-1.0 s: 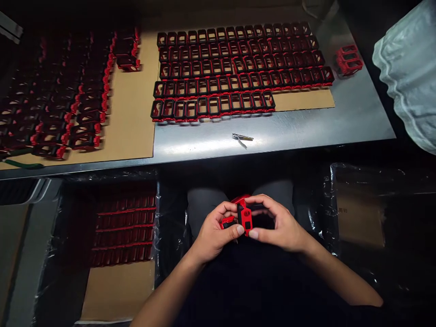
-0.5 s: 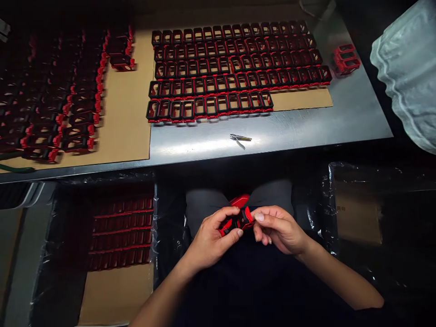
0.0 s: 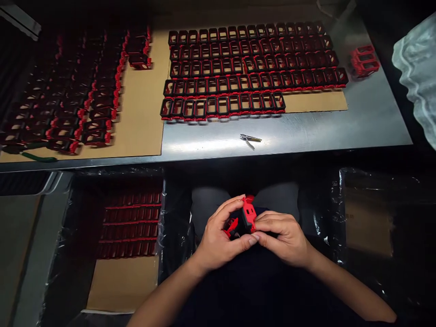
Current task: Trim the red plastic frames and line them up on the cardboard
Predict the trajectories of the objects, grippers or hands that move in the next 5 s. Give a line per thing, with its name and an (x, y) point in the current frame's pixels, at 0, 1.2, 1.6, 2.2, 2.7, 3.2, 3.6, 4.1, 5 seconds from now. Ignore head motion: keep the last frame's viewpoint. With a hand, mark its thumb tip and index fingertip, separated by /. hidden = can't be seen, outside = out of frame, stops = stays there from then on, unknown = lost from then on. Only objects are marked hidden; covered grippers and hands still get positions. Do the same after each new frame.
red and black plastic frame: (248, 216) (251, 228) (250, 227) (242, 228) (244, 238) (247, 241) (248, 243) (248, 243) (242, 240)
red and black plastic frame: (232, 228) (236, 239) (233, 234) (232, 234) (234, 244) (236, 250) (237, 251) (237, 250) (229, 244)
left hand: (255, 238)/(246, 203) (249, 238)/(234, 227) (263, 257)/(227, 201) (249, 237)/(245, 204) (244, 239)/(244, 218) (247, 244)/(248, 222) (248, 245)/(250, 221) (247, 244)/(251, 223) (249, 248)/(241, 216)
right hand: (252, 235)/(247, 237) (253, 234)/(244, 224) (255, 225)/(244, 226) (251, 229)/(247, 223) (248, 232)/(239, 235) (249, 236)/(250, 250) (252, 238)/(249, 249) (252, 236)/(250, 246) (266, 217)/(261, 223)

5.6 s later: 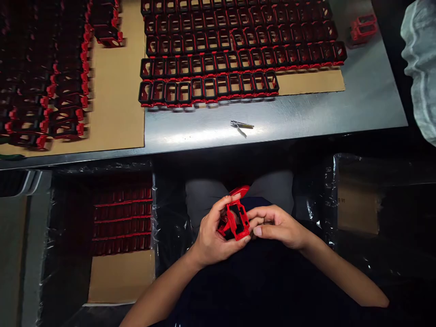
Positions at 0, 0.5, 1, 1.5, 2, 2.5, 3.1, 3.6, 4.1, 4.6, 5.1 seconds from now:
red and black plastic frame: (238, 220) (236, 218) (242, 227) (241, 227) (237, 219) (235, 216) (236, 215) (240, 211) (243, 211) (110, 281) (158, 262)
red and black plastic frame: (223, 225) (224, 226) (230, 236) (230, 237) (224, 224) (225, 225) (225, 223) (227, 226) (217, 217) (107, 294) (136, 272)
left hand: (247, 236)/(232, 197) (248, 234)/(232, 196) (243, 228)/(239, 215) (242, 228)/(238, 220) (249, 234)/(231, 198) (248, 237)/(230, 194) (248, 237)/(229, 193) (245, 240)/(230, 194) (236, 221)/(230, 207) (127, 270)/(124, 271) (164, 261)/(162, 260)
right hand: (252, 233)/(240, 225) (246, 237)/(238, 225) (250, 236)/(241, 233) (246, 234)/(236, 231) (251, 215)/(248, 226) (244, 235)/(237, 221) (243, 237)/(236, 220) (248, 219)/(241, 209) (250, 217)/(245, 197) (228, 201)/(229, 188) (219, 207)/(224, 196)

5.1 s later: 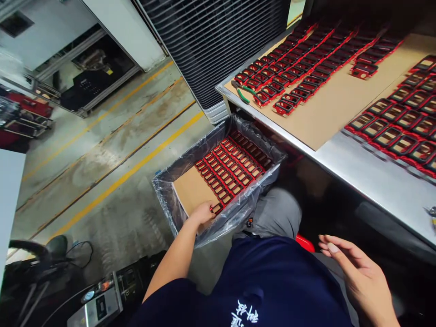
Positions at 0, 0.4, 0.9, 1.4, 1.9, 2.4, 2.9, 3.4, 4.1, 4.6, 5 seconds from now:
red and black plastic frame: (225, 206) (263, 222) (350, 259) (380, 290) (372, 288) (371, 287) (370, 286) (370, 289) (380, 294) (378, 287) (378, 291)
left hand: (217, 211)/(215, 208) (219, 201)/(217, 200) (368, 251)/(370, 251) (404, 296)/(392, 274) (385, 278)/(384, 269) (379, 289)/(377, 264) (365, 274)/(371, 258) (370, 293)/(382, 263) (369, 295)/(382, 257) (352, 286)/(392, 260) (350, 287)/(406, 268)
right hand: (327, 244)/(323, 237) (331, 249)/(327, 242) (318, 269)/(354, 231) (340, 290)/(381, 259) (351, 295)/(382, 258) (343, 293)/(375, 254) (345, 296)/(380, 259) (340, 293)/(377, 261) (407, 314)/(399, 294) (403, 315)/(379, 298) (376, 309)/(376, 304)

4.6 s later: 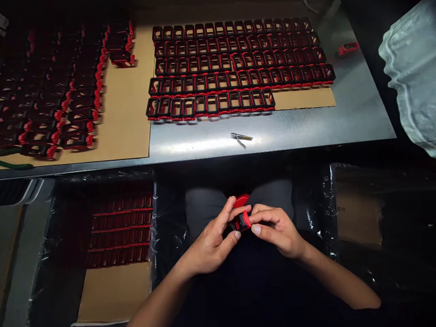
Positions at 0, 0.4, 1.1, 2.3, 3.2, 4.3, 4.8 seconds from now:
red and black plastic frame: (240, 223) (242, 225) (239, 220) (242, 226) (243, 226) (241, 221) (228, 230)
left hand: (238, 233)/(235, 196) (236, 238)/(236, 198) (246, 241)/(233, 199) (243, 237)/(222, 203) (238, 233)/(216, 228) (241, 246)/(236, 204) (237, 245)/(217, 221)
right hand: (252, 229)/(243, 230) (247, 238)/(245, 236) (244, 239)/(242, 240) (250, 229)/(244, 220) (245, 240)/(241, 238) (244, 232)/(239, 232) (237, 238)/(232, 225)

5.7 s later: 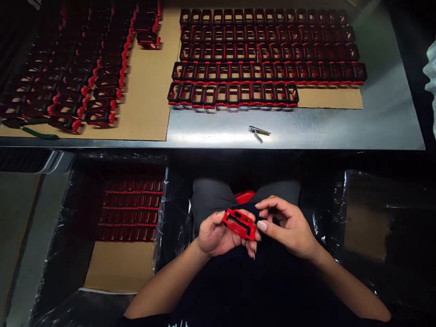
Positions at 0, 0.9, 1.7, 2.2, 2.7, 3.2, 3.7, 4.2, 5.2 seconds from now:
red and black plastic frame: (239, 224) (240, 225) (161, 223) (137, 267) (141, 262) (145, 257) (149, 253) stops
red and black plastic frame: (292, 95) (292, 95) (292, 95) (292, 95) (292, 95) (277, 170) (259, 212) (258, 221) (253, 217)
red and black plastic frame: (280, 95) (280, 95) (280, 95) (280, 95) (280, 95) (269, 172) (244, 205) (234, 234) (233, 220)
left hand: (224, 213)/(252, 220) (229, 201)/(251, 233) (154, 218)/(181, 214) (145, 247)/(148, 246) unknown
right hand: (256, 222)/(255, 211) (248, 234)/(248, 221) (253, 218)/(251, 209) (236, 206)/(240, 201) (287, 119)/(287, 105) (275, 177)/(269, 176) (247, 230)/(254, 184) (249, 247)/(247, 196) (251, 246)/(248, 198)

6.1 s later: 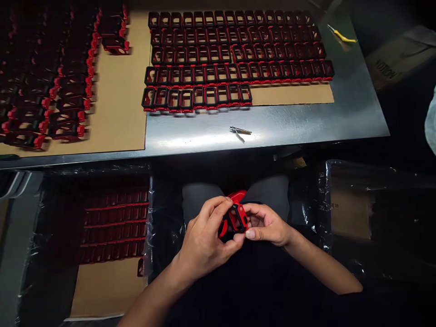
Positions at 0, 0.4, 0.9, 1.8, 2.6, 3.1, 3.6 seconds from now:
left hand: (236, 227)/(234, 202) (239, 227)/(233, 206) (241, 227)/(233, 207) (239, 228)/(231, 203) (239, 236)/(237, 202) (238, 237)/(238, 203) (233, 220)/(233, 212)
right hand: (247, 237)/(234, 217) (244, 218)/(244, 228) (242, 215)/(248, 229) (242, 232)/(245, 230) (253, 207)/(243, 219) (244, 223)/(238, 219) (242, 224)/(239, 224)

